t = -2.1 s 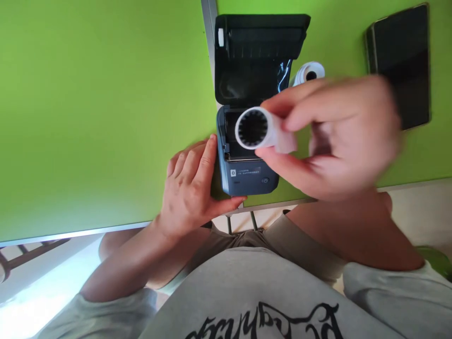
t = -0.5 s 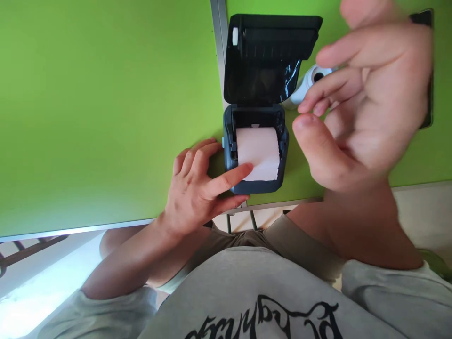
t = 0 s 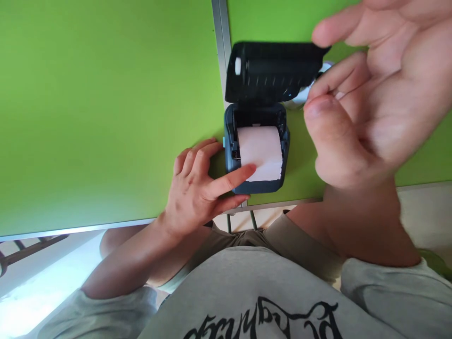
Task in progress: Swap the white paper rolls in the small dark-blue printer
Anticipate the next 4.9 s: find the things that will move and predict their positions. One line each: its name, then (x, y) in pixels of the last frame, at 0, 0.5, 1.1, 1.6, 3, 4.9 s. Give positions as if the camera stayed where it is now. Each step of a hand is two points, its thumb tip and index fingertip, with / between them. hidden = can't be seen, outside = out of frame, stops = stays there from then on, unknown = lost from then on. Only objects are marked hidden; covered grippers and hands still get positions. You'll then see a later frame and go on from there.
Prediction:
white paper roll with wide black core: (259, 148) (263, 170) stops
left hand: (247, 199)/(255, 165) (246, 196)/(253, 159) (247, 195)/(244, 147) (246, 192)/(243, 148) (252, 199)/(223, 133) (252, 197)/(225, 132)

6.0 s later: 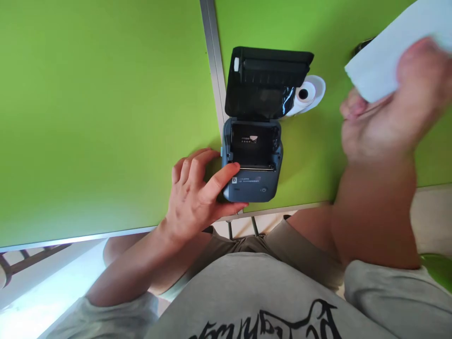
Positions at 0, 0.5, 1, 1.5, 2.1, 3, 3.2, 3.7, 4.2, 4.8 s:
white paper roll with wide black core: (395, 52) (349, 64) (353, 67) (342, 78) stops
white paper roll with narrow core: (305, 96) (305, 96) (305, 96) (305, 96) (299, 108) (297, 116) (297, 117) (296, 114) (315, 98) (251, 136)
right hand: (385, 63)/(387, 54) (325, 92)/(344, 62) (332, 93)/(351, 43) (324, 109)/(351, 47) (281, 123)/(296, 86) (280, 128)/(277, 94) (280, 129)/(278, 90) (288, 129)/(279, 95) (296, 129)/(339, 47) (256, 142)/(253, 141)

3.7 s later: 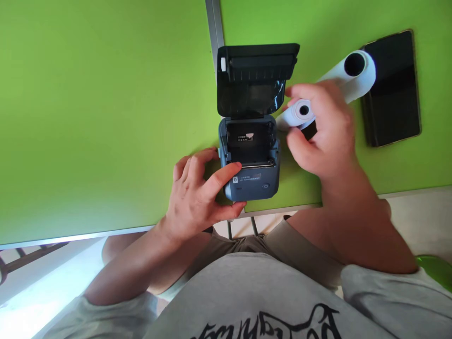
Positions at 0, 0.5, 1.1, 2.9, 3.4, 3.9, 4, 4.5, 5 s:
white paper roll with narrow core: (298, 114) (319, 97) (255, 134) (253, 154) (250, 156) (257, 176) (257, 177) (250, 178) (250, 178)
left hand: (242, 197)/(237, 163) (243, 197)/(237, 163) (243, 198)/(238, 165) (242, 198)/(246, 169) (242, 199)/(250, 170) (242, 201)/(252, 170) (242, 199)/(252, 170) (241, 196)/(242, 159) (245, 202)/(217, 142)
right hand: (290, 129)/(281, 95) (298, 129)/(343, 46) (258, 141)/(255, 140) unknown

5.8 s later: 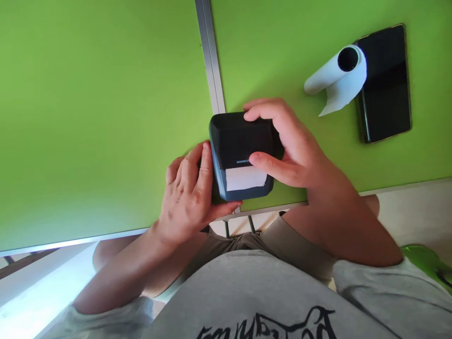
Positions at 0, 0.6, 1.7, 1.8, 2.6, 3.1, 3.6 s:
white paper roll with narrow core: (245, 178) (245, 178) (245, 178) (245, 178) (245, 178) (245, 152) (383, 82)
left hand: (244, 207)/(210, 141) (241, 202)/(213, 140) (245, 205)/(213, 143) (245, 206)/(215, 144) (245, 208)/(221, 152) stops
right hand: (249, 158)/(243, 124) (268, 152)/(239, 117) (249, 173)/(244, 111) (250, 165)/(249, 108) (252, 123)/(277, 134) (253, 145)/(241, 136) unknown

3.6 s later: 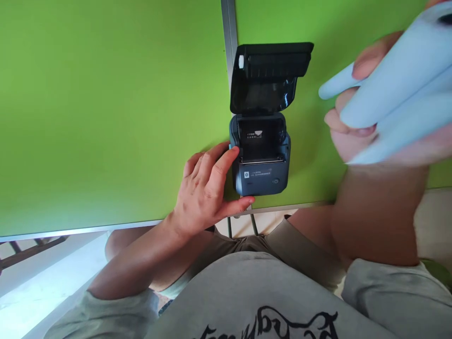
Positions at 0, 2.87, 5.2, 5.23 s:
white paper roll with wide black core: (338, 83) (280, 134) (263, 154) (263, 154)
white paper roll with narrow core: (401, 80) (311, 92) stops
left hand: (255, 202)/(239, 147) (257, 203)/(239, 148) (249, 200)/(259, 175) (249, 200)/(258, 175)
right hand: (428, 51)/(348, 26) (277, 138)/(245, 116) (321, 120)/(332, 24) (345, 122)/(345, 31)

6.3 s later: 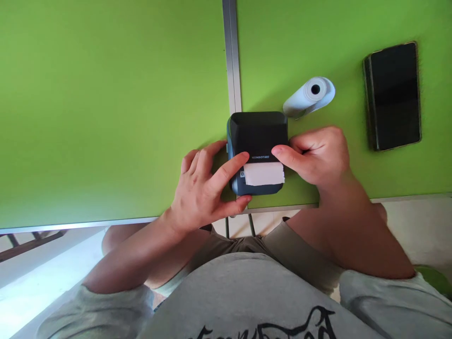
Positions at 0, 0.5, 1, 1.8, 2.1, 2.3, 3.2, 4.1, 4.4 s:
left hand: (248, 197)/(244, 154) (251, 197)/(245, 155) (255, 202)/(230, 139) (253, 204)/(231, 137) (252, 201)/(230, 142) (252, 202)/(231, 141) (209, 163)/(209, 136) (221, 172)/(229, 157) (223, 176)/(231, 152)

